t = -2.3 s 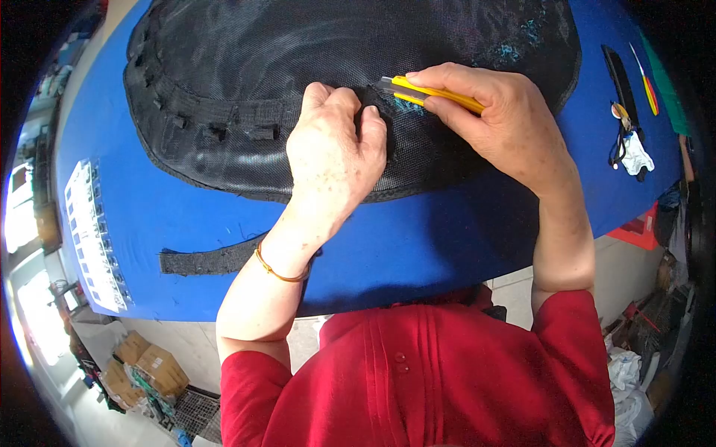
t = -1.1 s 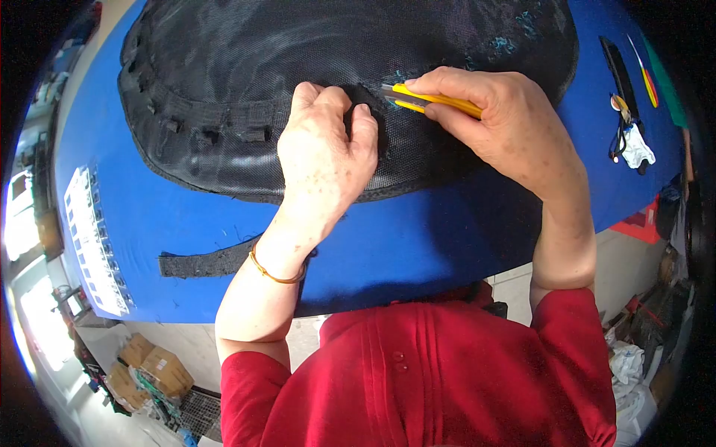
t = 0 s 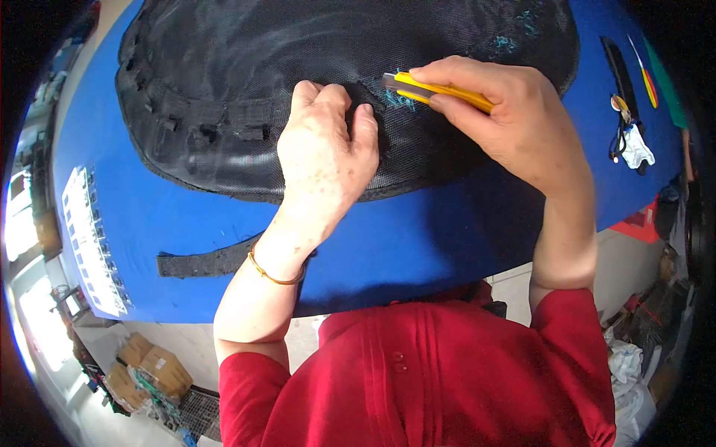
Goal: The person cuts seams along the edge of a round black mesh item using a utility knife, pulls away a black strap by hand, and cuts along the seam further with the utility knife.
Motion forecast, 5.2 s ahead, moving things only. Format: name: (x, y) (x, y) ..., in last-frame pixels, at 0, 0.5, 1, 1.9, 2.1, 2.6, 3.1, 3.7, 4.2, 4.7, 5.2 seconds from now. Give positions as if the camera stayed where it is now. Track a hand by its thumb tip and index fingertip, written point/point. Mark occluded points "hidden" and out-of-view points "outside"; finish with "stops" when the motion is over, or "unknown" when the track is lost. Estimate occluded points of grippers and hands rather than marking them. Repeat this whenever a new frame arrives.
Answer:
yellow utility knife: (436, 93) (420, 88) (423, 94) (431, 93) (429, 93) (432, 100) (445, 104) (431, 99) (441, 108) (448, 111) (427, 90)
right hand: (446, 98)/(429, 76) (418, 93)/(407, 72) (422, 101)/(411, 82) (435, 100)/(419, 79) (434, 100)/(420, 79) (434, 107)/(418, 85) (451, 111)/(435, 90) (434, 106)/(418, 85) (447, 115)/(431, 93) (454, 116)/(438, 94) (424, 97)/(413, 76)

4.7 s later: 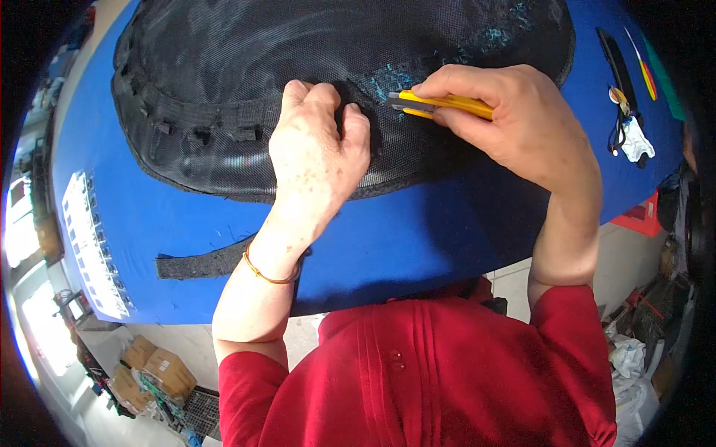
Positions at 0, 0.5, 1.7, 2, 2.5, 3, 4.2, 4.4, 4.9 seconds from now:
yellow utility knife: (441, 105) (418, 85) (436, 105) (438, 106) (415, 85) (406, 86) (438, 107) (437, 107) (418, 89)
right hand: (447, 110)/(430, 88) (415, 91)/(403, 71) (441, 115)/(427, 93) (445, 115)/(428, 94) (414, 93)/(405, 72) (403, 92)/(396, 74) (441, 117)/(427, 95) (442, 117)/(427, 97) (422, 98)/(407, 76)

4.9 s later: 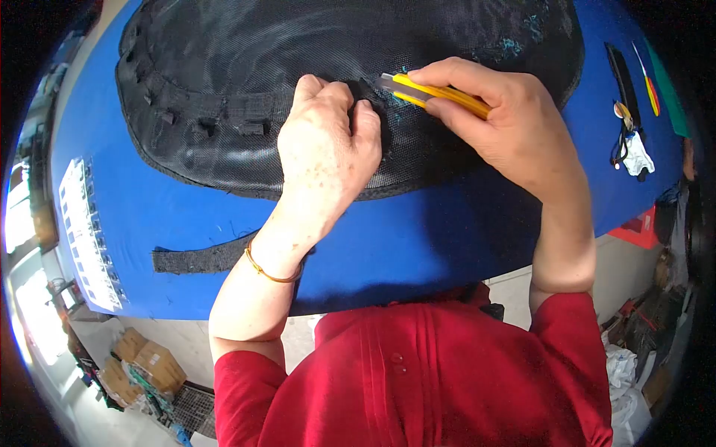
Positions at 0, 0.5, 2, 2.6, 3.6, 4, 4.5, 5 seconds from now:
yellow utility knife: (434, 94) (421, 88) (427, 93) hidden (444, 109) (445, 108) (415, 74) (411, 74)
long black webbing strap: (225, 256) (219, 256) (221, 256) (222, 256) (229, 259) (231, 258) (230, 271) (223, 256)
right hand: (437, 103)/(424, 79) (420, 95)/(412, 76) (430, 102)/(419, 80) unknown

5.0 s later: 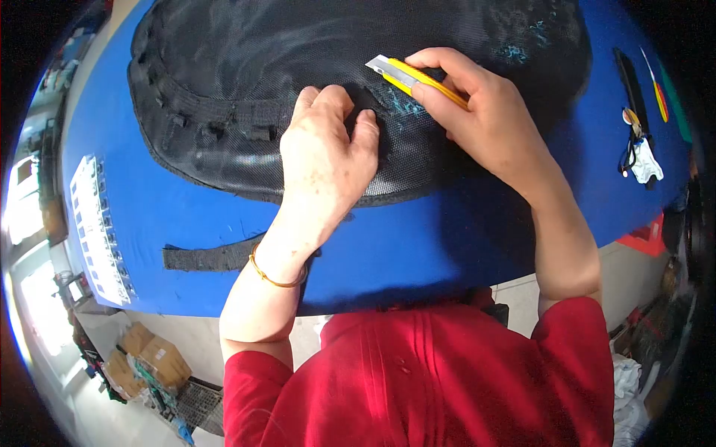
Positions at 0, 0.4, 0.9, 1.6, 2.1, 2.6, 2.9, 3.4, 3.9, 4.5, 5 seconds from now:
yellow utility knife: (418, 82) (420, 83) (426, 87) (429, 94) (412, 81) (411, 85) (413, 83) (397, 80) (412, 83) (426, 94) (428, 93)
long black webbing strap: (233, 257) (234, 252) (304, 235) (264, 229) (313, 205) (287, 226) stops
small black webbing piece: hidden hidden hidden (315, 191) (335, 201) (401, 199) (513, 216) (602, 132) stops
left hand: (363, 114)/(347, 117) (365, 114)/(349, 114) (359, 136)/(331, 128) (266, 202)/(268, 194) (322, 221)/(324, 184) (422, 222)/(426, 211) (555, 259)/(555, 244) (582, 201)/(602, 162) outside outside outside
right hand: (418, 90)/(422, 69) (422, 88)/(423, 70) (421, 87)/(422, 80) (419, 87)/(418, 84) (401, 87)/(412, 85) (405, 87)/(412, 80) (410, 87)/(420, 91) (398, 96)/(411, 89) (402, 85)/(411, 87) (404, 85)/(419, 92) (406, 87)/(417, 92)

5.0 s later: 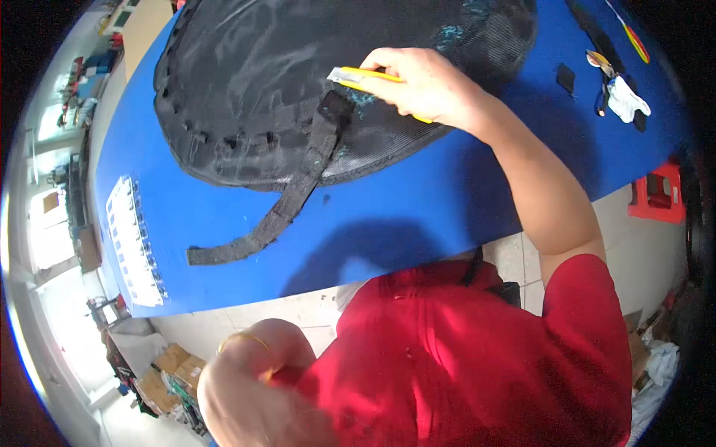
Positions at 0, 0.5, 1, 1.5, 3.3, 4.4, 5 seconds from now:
yellow utility knife: (376, 84) (376, 85) (370, 81) (370, 77) (380, 96) stops
long black webbing strap: (282, 215) (279, 217) (259, 162) (256, 176) hidden (257, 177) (258, 177)
left hand: outside (283, 229)/(258, 224) (239, 162)/(233, 143) (341, 99)/(322, 114) unknown
right hand: (352, 82)/(372, 86) (364, 86)/(371, 85) (366, 86)/(371, 82) (368, 82)/(374, 74) (388, 102)/(371, 82) stops

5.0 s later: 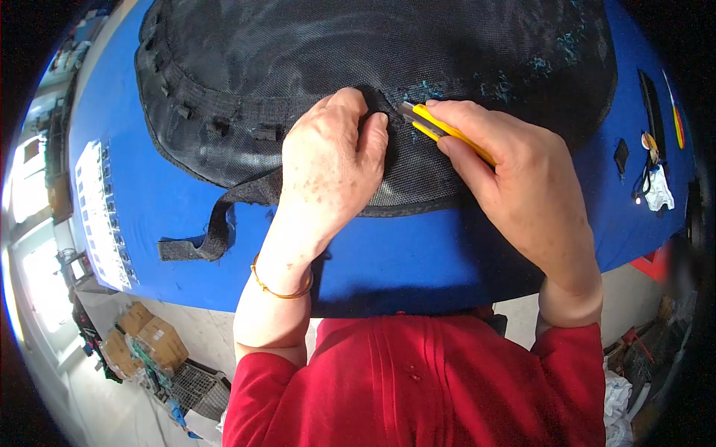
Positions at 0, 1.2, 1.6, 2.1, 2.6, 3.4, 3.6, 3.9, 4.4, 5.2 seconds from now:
yellow utility knife: (447, 129) (453, 128) (447, 125) (446, 124) (446, 126) (459, 138) (458, 138) (461, 138) (450, 121) (446, 124)

